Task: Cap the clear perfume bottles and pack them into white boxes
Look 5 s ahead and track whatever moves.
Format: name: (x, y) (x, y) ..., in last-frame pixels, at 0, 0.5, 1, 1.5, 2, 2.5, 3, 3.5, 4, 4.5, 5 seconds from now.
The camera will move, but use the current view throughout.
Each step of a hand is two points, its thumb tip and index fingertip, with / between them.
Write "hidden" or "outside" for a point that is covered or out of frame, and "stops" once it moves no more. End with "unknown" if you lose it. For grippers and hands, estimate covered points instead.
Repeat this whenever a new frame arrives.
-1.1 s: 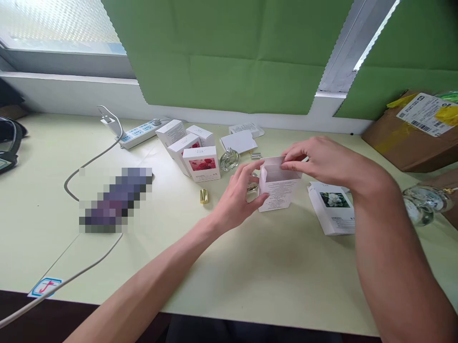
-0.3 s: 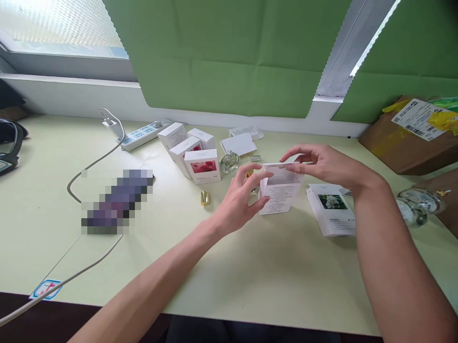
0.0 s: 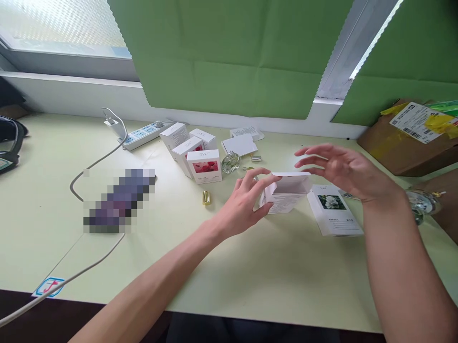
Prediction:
open white perfume box with printed text: (285, 193) (285, 194) (298, 207) (294, 205) (287, 198) (276, 190) (271, 186) (267, 185) (268, 188) stops
clear round perfume bottle with gold cap: (248, 181) (248, 181) (248, 181) (253, 171) (292, 154) (304, 152) (278, 158) (270, 165) (271, 173) stops
left hand: (268, 202)/(281, 181) (269, 205)/(282, 182) (280, 219)/(294, 200) (277, 217)/(291, 192) (270, 209)/(281, 181) (263, 199)/(269, 169) (259, 193)/(261, 162) (256, 192)/(258, 162) (262, 186)/(263, 167) (265, 189)/(266, 176) (264, 184)/(261, 180)
right hand: (322, 163)/(303, 155) (265, 172)/(261, 166) (259, 189)/(249, 176) (259, 175)/(256, 171) (298, 155)/(294, 150) (308, 153)/(305, 145) (287, 163)/(277, 149) (281, 169)/(269, 156) (278, 180)/(268, 173) (276, 187)/(261, 181) (273, 184)/(262, 182)

